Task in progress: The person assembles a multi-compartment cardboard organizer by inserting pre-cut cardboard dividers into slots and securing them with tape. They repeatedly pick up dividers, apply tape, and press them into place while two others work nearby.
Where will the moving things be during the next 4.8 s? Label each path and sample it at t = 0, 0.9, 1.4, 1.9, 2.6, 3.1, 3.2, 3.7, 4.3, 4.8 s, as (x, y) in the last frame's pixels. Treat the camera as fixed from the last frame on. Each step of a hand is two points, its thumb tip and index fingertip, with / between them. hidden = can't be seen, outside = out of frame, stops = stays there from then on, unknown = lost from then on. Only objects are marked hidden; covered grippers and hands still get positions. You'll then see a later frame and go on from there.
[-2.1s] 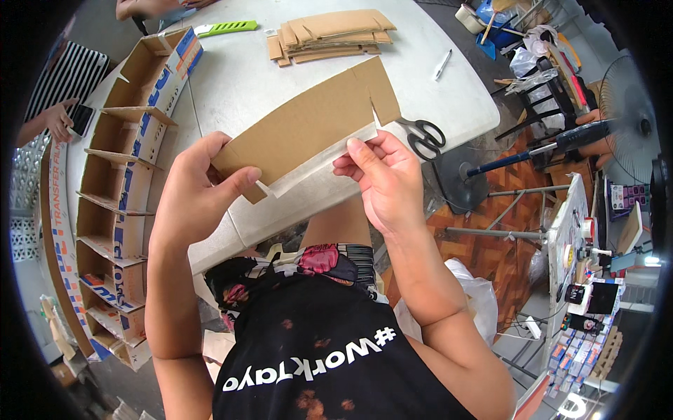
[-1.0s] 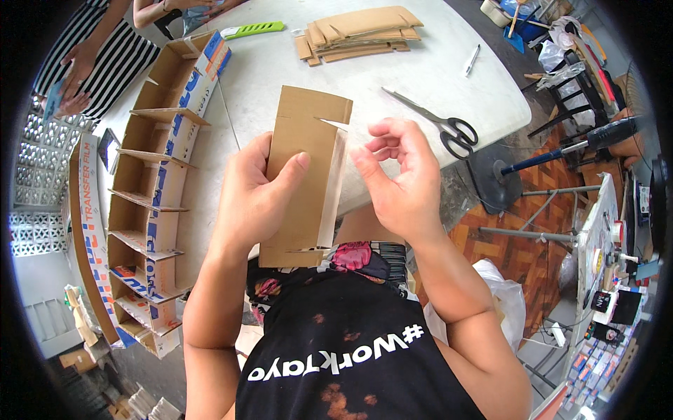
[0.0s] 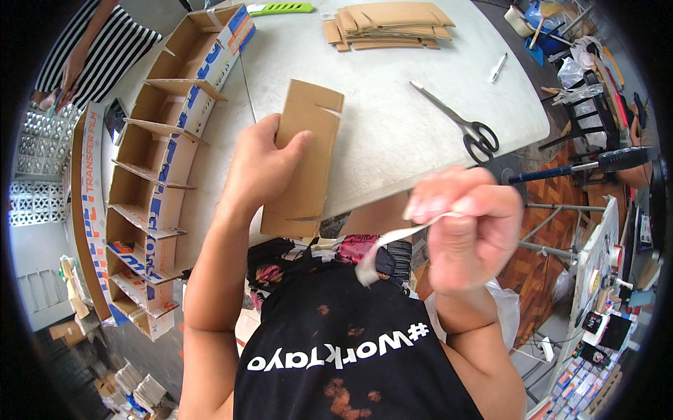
strip of masking tape: (397, 234) (376, 181) (353, 185) (350, 187) (347, 190) (350, 189) (352, 189) (347, 189) (351, 199) (331, 214)
left hand: (306, 135)/(299, 127) (349, 189)/(349, 180) (311, 183)/(310, 174) (304, 187)/(307, 177) (306, 188)/(306, 180) (307, 188)/(307, 180) (307, 189)/(307, 180) (305, 193)/(303, 185) (300, 207)/(304, 198) (283, 227)/(268, 218)
right hand: (428, 216)/(449, 203) (407, 168)/(411, 160) (399, 173)/(403, 169) (394, 175)/(398, 171) (394, 172)/(398, 168) (396, 171)/(400, 166) (397, 171)/(400, 166) (398, 171)/(402, 166) (398, 197)/(400, 189) (380, 209)/(386, 199)

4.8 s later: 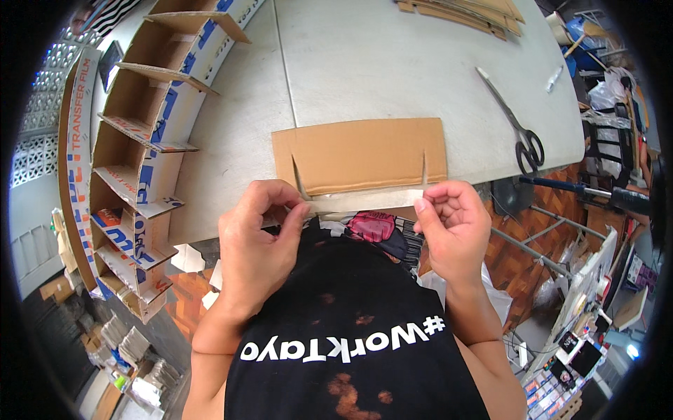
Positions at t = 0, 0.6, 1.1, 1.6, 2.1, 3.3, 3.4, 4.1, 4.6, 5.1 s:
slotted cardboard divider: (361, 156) (361, 156) (361, 156) (361, 156) (361, 156) (345, 135) (350, 128) (381, 91) (391, 87) (409, 104)
strip of masking tape: (365, 201) (365, 194) (364, 194) (366, 193) (364, 192) (352, 173) (355, 167) (334, 117) (333, 99) (363, 103)
left hand: (304, 208)/(289, 197) (301, 196)/(276, 183) (300, 196)/(278, 188) (302, 194)/(281, 192) (300, 195)/(280, 199) (293, 180)/(280, 179) (279, 172)/(267, 174) (329, 53)/(333, 60) (315, 42)/(321, 23) (356, 40)/(370, 33)
right hand: (418, 202)/(426, 192) (418, 193)/(431, 181) (416, 192)/(429, 178) (418, 191)/(429, 180) (414, 189)/(425, 181) (366, 132)/(377, 101) (371, 125)/(382, 96) (403, 101)/(398, 85) (412, 90)/(405, 78) (426, 102)/(419, 91)

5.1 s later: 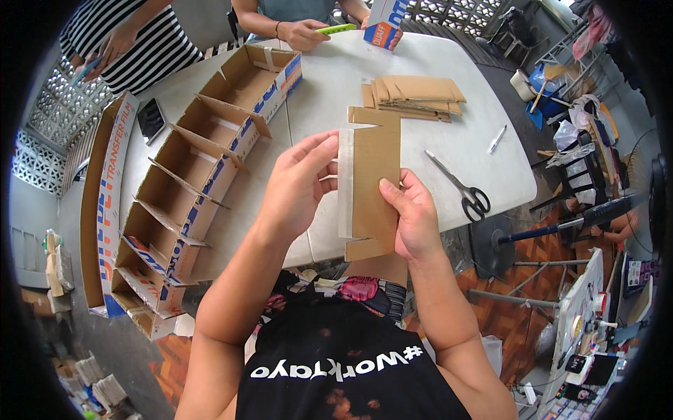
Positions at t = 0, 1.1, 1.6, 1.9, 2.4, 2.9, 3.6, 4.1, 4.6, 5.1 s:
slotted cardboard divider: (374, 183) (405, 183) (405, 200) (389, 204) (401, 227) (527, 278) (458, 223) (409, 200) (385, 204) (403, 183)
strip of masking tape: (345, 184) (405, 175) (417, 189) (397, 203) (411, 214) (424, 216) (442, 219) (387, 202) (364, 212) (382, 181)
left hand: (340, 145)/(348, 139) (360, 163)/(365, 144) (394, 164)/(398, 147) (388, 177)/(387, 168) (401, 196)/(399, 191) (432, 284)/(437, 280) (414, 215)/(426, 212) (386, 198)/(391, 193) (363, 174)/(363, 177) (374, 219)/(372, 219)
right hand: (384, 179)/(380, 173) (410, 178)/(395, 180) (399, 197)/(376, 197) (384, 202)/(365, 205) (404, 208)/(379, 221) (531, 280)/(522, 259) (475, 229)/(471, 215) (422, 200)/(419, 188) (371, 229)/(395, 185) (384, 202)/(410, 171)

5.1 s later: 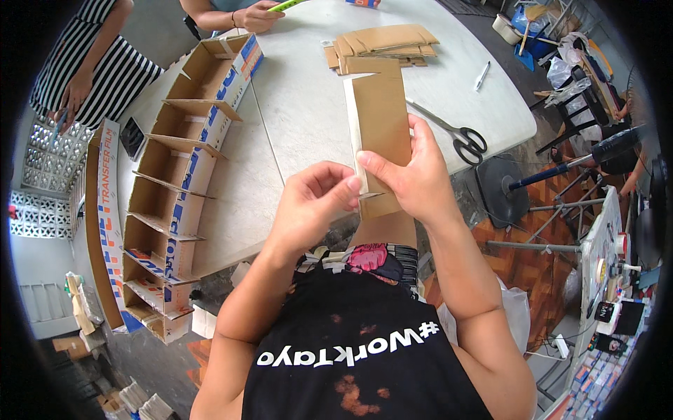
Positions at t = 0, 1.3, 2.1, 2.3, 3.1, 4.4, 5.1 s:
slotted cardboard divider: (381, 133) (355, 116) (299, 58) (306, 56) (293, 69) (299, 84) (293, 85)
strip of masking tape: (355, 134) (337, 136) (295, 87) (304, 83) hidden hidden hidden
cardboard organizer box with compartments: (177, 173) (177, 173) (177, 173) (177, 173) (177, 173) (247, 190) (242, 194)
left hand: (354, 176)/(355, 177) (291, 119)/(282, 92) (230, 53)/(237, 36) (257, 57)/(264, 52) (260, 45)/(262, 46) (251, 64)/(260, 60) (249, 65)/(259, 59)
right hand: (362, 156)/(387, 120) (365, 153)/(380, 88) (322, 88)/(339, 52) (315, 77)/(330, 46) (314, 86)/(316, 55) (342, 94)/(347, 87) (337, 90)/(347, 86)

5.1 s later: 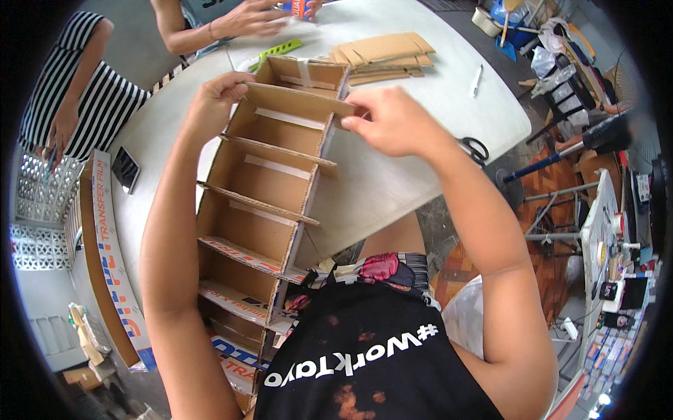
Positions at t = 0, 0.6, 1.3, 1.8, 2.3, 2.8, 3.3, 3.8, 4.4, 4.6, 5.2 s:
slotted cardboard divider: (294, 106) (288, 102) (280, 98) (278, 98) (282, 99) (280, 100) (278, 102) (276, 101) (271, 109) stops
left hand: (245, 86)/(254, 79) (244, 70)/(248, 88) (250, 102)/(256, 98) (249, 102)/(256, 97) (257, 103)/(258, 95) (252, 109)/(257, 97) (248, 105)/(254, 92) (243, 98)/(247, 87) (254, 116)/(250, 109) (255, 119)/(250, 112) (249, 120)/(249, 108)
right hand: (344, 111)/(353, 106) (269, 92)/(284, 91) (267, 90)/(285, 88) (266, 91)/(283, 89) (266, 94)/(279, 84) (268, 95)/(285, 88) (264, 99)/(270, 93) (267, 96)/(267, 93) (275, 115)/(269, 112) (273, 118)/(267, 114) (270, 118)/(267, 115)

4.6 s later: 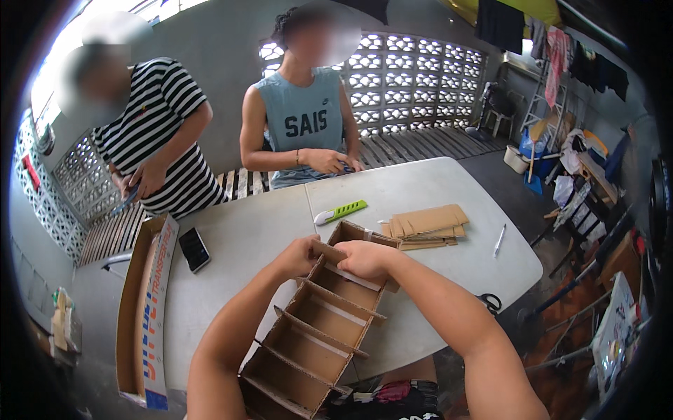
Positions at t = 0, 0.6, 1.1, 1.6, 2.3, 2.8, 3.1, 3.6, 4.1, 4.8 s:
slotted cardboard divider: (339, 260) (339, 263) (342, 264) (356, 267) (374, 276) (379, 284) (371, 286) (366, 292) (365, 291) (361, 299)
left hand: (321, 262)/(318, 256) (317, 262)/(318, 252) (317, 256)/(325, 251) (318, 253)/(330, 243) (335, 256)/(338, 252) (348, 261)/(353, 259) (350, 272)/(355, 268) (332, 264)/(335, 248) (345, 282)/(358, 280) (348, 279)/(353, 294)
right hand: (339, 268)/(333, 262) (337, 268)/(334, 263) (340, 263)/(350, 259) (347, 262)/(364, 266) (332, 245)/(351, 237) (369, 276)/(386, 276) (373, 289)/(383, 288) (367, 289)/(377, 288) (359, 265)/(358, 283) (350, 270)/(355, 289)

